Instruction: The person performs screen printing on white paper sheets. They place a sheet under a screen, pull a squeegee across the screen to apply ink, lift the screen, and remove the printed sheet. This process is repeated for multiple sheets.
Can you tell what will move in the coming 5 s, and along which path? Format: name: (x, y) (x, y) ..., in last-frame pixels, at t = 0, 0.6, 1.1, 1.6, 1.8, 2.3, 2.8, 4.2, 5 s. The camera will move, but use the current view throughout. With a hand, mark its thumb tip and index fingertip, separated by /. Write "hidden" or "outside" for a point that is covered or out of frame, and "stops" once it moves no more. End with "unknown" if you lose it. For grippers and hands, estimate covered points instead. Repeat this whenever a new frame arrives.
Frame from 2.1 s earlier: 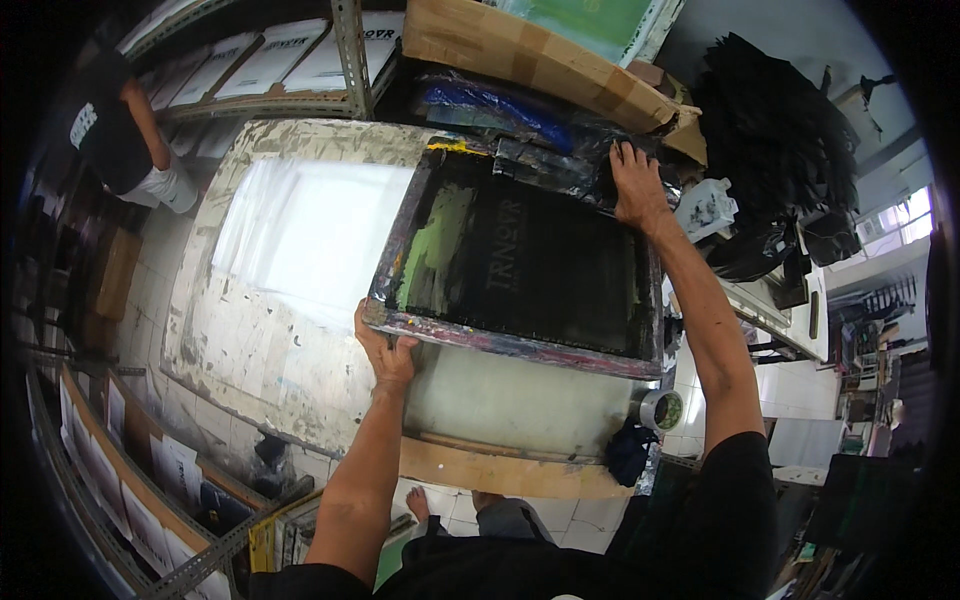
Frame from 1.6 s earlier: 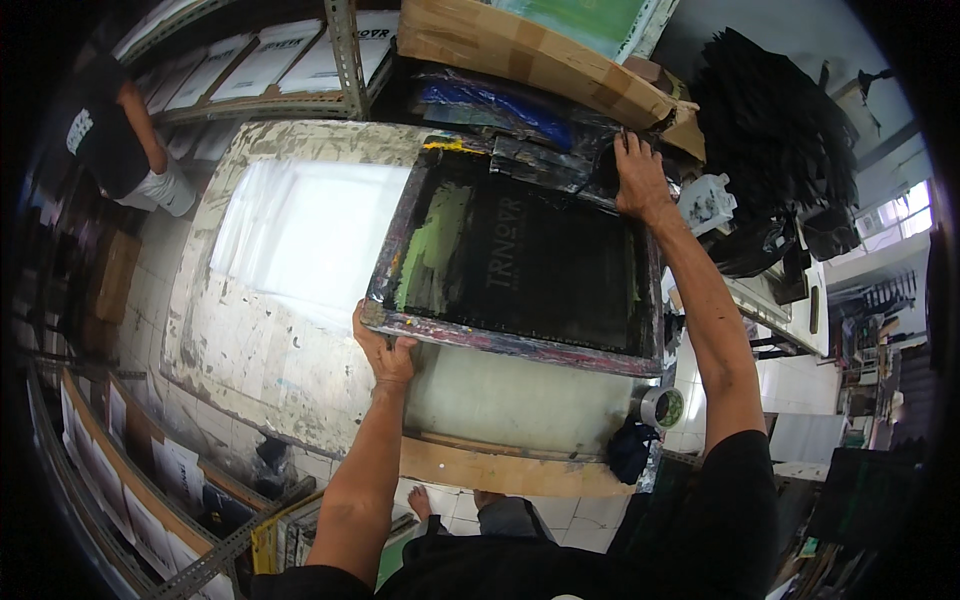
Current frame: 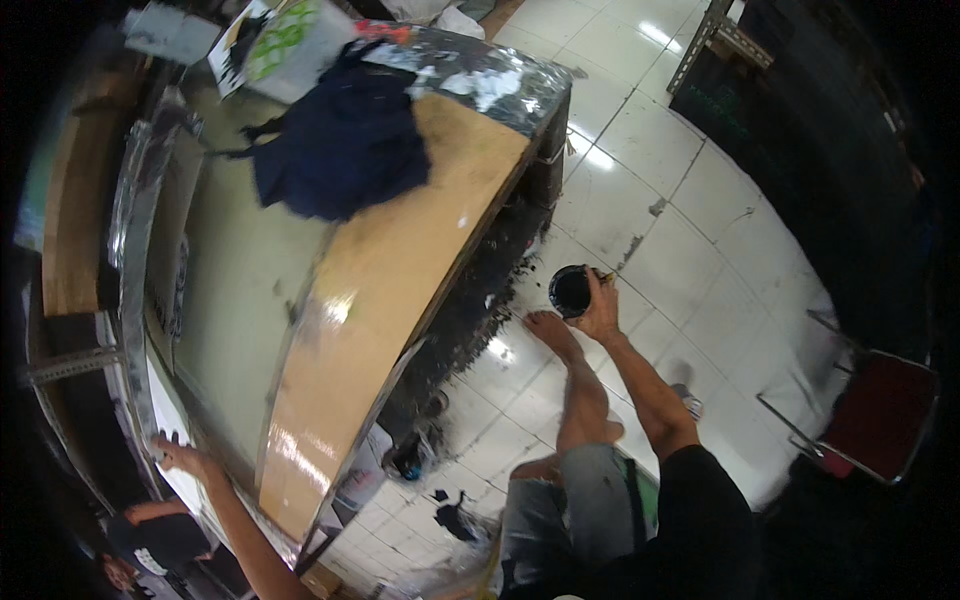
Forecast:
paint-stained screen printing frame: (150, 255) (118, 257) (207, 250) (138, 259) (88, 282) (68, 280) (75, 284) (66, 288) (61, 288)
black ink can: (573, 291) (515, 275) hidden hidden hidden hidden hidden hidden hidden
white paper sheet: hidden hidden hidden hidden (136, 285) (118, 279) (92, 322) outside outside
white paper sheet: hidden hidden hidden hidden hidden hidden (165, 420) (177, 418) (152, 385)
left hand: (153, 434)/(156, 427) (141, 447)/(147, 441) (202, 443)/(200, 468) (191, 417)/(185, 438) (129, 408)/(137, 427) (205, 328)/(201, 342) (185, 363)/(186, 361) (206, 384)/(202, 388) (172, 351)/(170, 341)
right hand: (568, 313)/(592, 266) (517, 302)/(509, 265) (620, 410)/(621, 383) (234, 231)/(172, 186) (150, 158)/(97, 152) unknown

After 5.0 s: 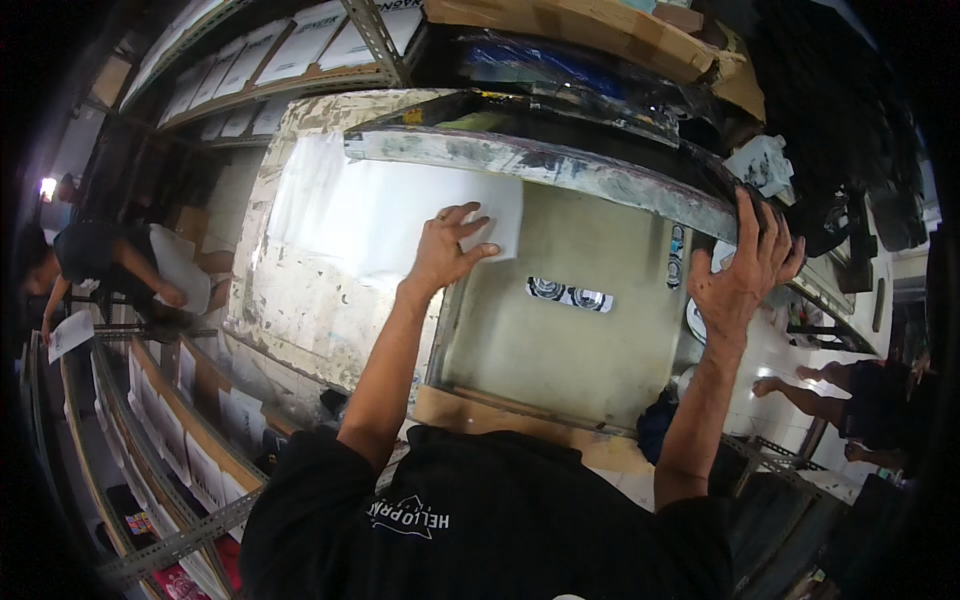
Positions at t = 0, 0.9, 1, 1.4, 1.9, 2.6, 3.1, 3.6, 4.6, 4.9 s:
paint-stained screen printing frame: (555, 138) (559, 139) (559, 140) (560, 151) (558, 213) stops
ink-covered black squeegee: (607, 114) (607, 114) (607, 114) (607, 114) (607, 114) (599, 136) (599, 159) (587, 265) (602, 153) (609, 141)
white paper sheet: (438, 217) (573, 241) (573, 241) (575, 250) stops
left hand: (487, 243)/(487, 226) (622, 285)/(633, 254) (623, 286)/(634, 254) (565, 241)/(541, 203) (453, 299)/(397, 260) (467, 311)/(407, 272) stops
right hand: (714, 255)/(740, 187) (716, 246)/(740, 177) (715, 248)/(739, 179) (705, 260)/(735, 195) (638, 254)/(665, 196) (600, 150)/(589, 127) (597, 163)/(586, 144) (586, 273)/(574, 251) (594, 170)/(586, 124) (602, 147)/(587, 117)

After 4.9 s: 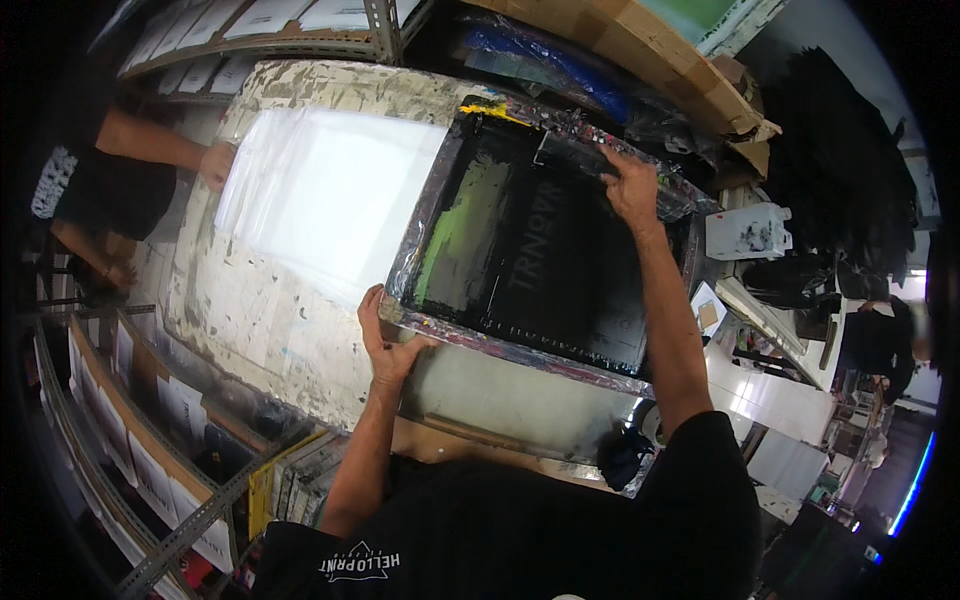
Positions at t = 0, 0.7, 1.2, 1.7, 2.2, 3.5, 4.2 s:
paint-stained screen printing frame: (547, 244) (589, 218) (643, 171) (618, 141) (601, 144) (672, 175) (718, 218)
ink-covered black squeegee: (618, 172) (652, 260) (701, 154) (709, 154) (705, 156) (725, 160) (698, 154)
white paper sheet: (574, 294) (574, 294) (595, 271) (433, 245) (270, 302) (229, 515) hidden
white paper sheet: hidden hidden (376, 227) (376, 227) (376, 227) (582, 252) (588, 270)
left hand: (439, 337)/(382, 289) (434, 241)/(374, 196) (483, 259)/(476, 263) (303, 257)/(308, 256) (302, 257)/(284, 248) (589, 303)/(602, 276) (583, 316)/(600, 287)
right hand: (606, 175)/(600, 141) (637, 294)/(666, 225) (685, 187)/(708, 127) (699, 182)/(718, 121) (701, 186)/(720, 124) (689, 163)/(715, 103) (659, 167)/(686, 106)

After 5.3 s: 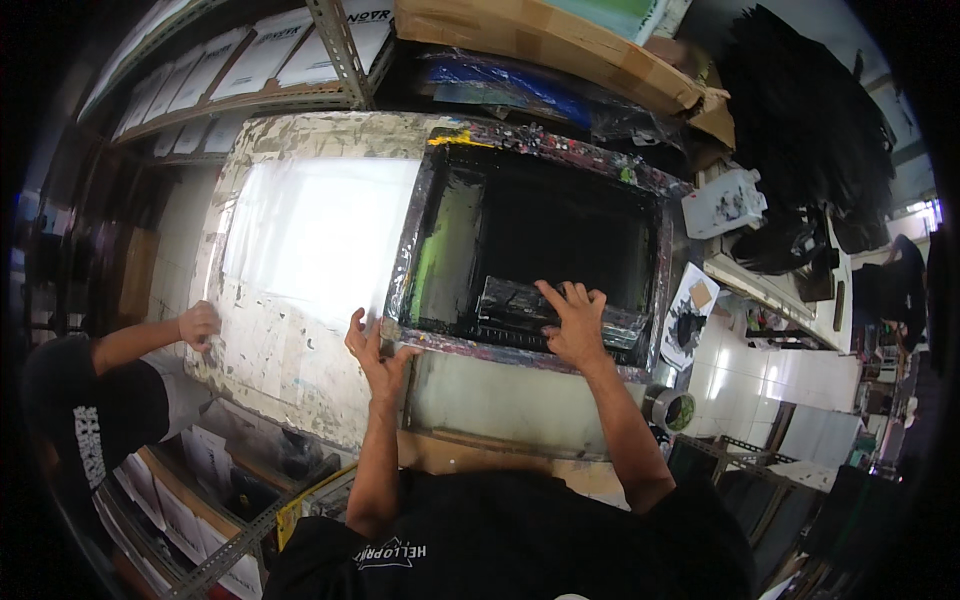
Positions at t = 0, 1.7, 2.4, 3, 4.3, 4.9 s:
paint-stained screen printing frame: (533, 247) (565, 146) (560, 134) (543, 128) (548, 113) (566, 119)
ink-covered black squeegee: (561, 313) (649, 121) (650, 119) (649, 111) (653, 100) (657, 99)
white paper sheet: hidden (561, 272) (555, 267) (541, 269) (123, 495) hidden
white paper sheet: hidden (363, 249) (363, 249) (363, 249) (364, 248) (478, 252)
left hand: (422, 348)/(383, 318) (462, 294)/(448, 284) (463, 297)/(454, 294) (460, 279)/(457, 281) (404, 298)/(397, 297) (511, 298)/(517, 273)
right hand: (546, 330)/(540, 283) (627, 141)/(644, 84) (627, 134)/(643, 77) (634, 132)/(646, 76) (630, 113)/(647, 65) (625, 109)/(644, 61)

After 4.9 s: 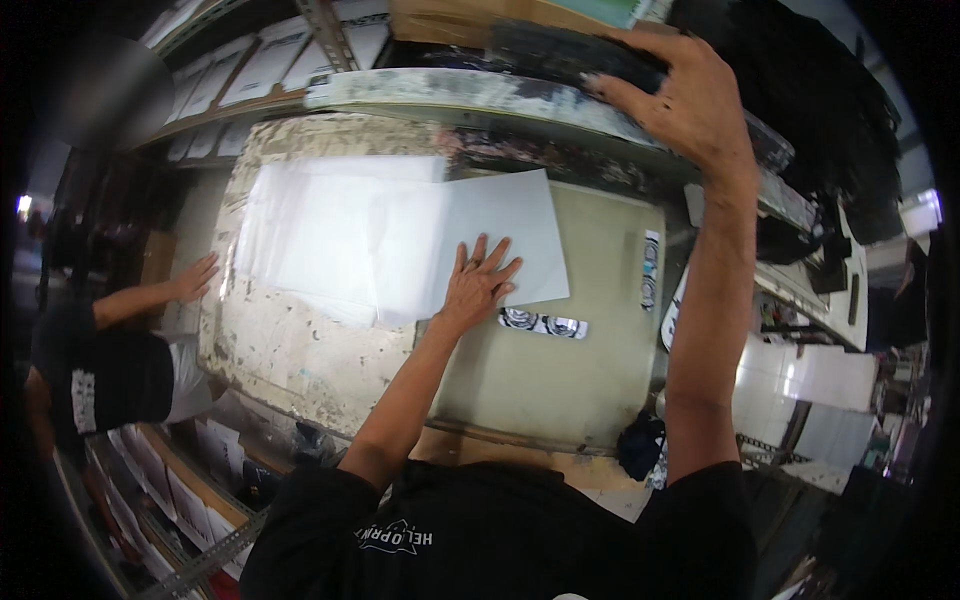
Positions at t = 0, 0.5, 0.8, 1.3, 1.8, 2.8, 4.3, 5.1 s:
paint-stained screen printing frame: (540, 102) (578, 111) (574, 114) (526, 220) (527, 244) (532, 240) (539, 114) (532, 112)
ink-covered black squeegee: (630, 75) (648, 75) (645, 76) (569, 250) (559, 303) (573, 154) (610, 77) (619, 80)
white paper sheet: (477, 243) (551, 247) (551, 249) hidden hidden hidden (503, 243) (246, 338)
white paper sheet: hidden (333, 235) (333, 235) (333, 235) (333, 235) (333, 235) (333, 235) (361, 244)
left hand: (512, 289)/(518, 264) (589, 305)/(602, 281) (589, 310)/(603, 283) (396, 278)/(344, 238) (430, 338)/(388, 308) (425, 341)/(383, 309) (394, 276)/(391, 281) (414, 286)/(409, 284)
right hand: (597, 87)/(615, 39) (600, 70)/(612, 31) (593, 75)/(602, 27) (573, 270)/(570, 226) (545, 320)/(538, 273) (562, 163)/(552, 135) (594, 88)/(587, 39) (603, 89)/(597, 42)

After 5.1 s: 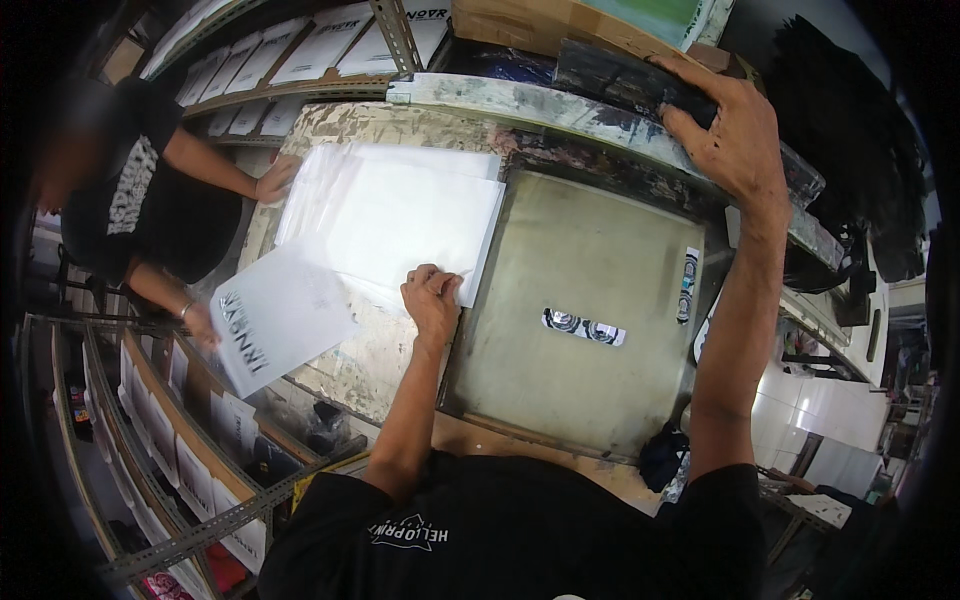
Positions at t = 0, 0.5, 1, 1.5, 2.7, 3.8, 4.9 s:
paint-stained screen printing frame: (600, 123) (610, 126) (630, 128) (618, 129) (570, 247) (588, 198) (588, 118)
ink-covered black squeegee: (682, 102) (682, 106) (690, 102) (680, 101) (619, 197) (631, 218) (685, 111)
white paper sheet: (413, 232) (511, 248) (596, 255) (593, 256) hidden (589, 295) (417, 256)
left hand: (457, 280)/(452, 278) (537, 295)/(533, 266) (621, 314)/(634, 289) (619, 320)/(635, 290) (473, 342)/(425, 301) (444, 246)/(386, 220) (312, 304)/(306, 303)
right hand: (668, 109)/(664, 64) (672, 110)/(665, 63) (675, 103)/(671, 58) (661, 109)/(663, 66) (605, 211)/(604, 166) (623, 265)/(634, 190) (656, 120)/(666, 71)

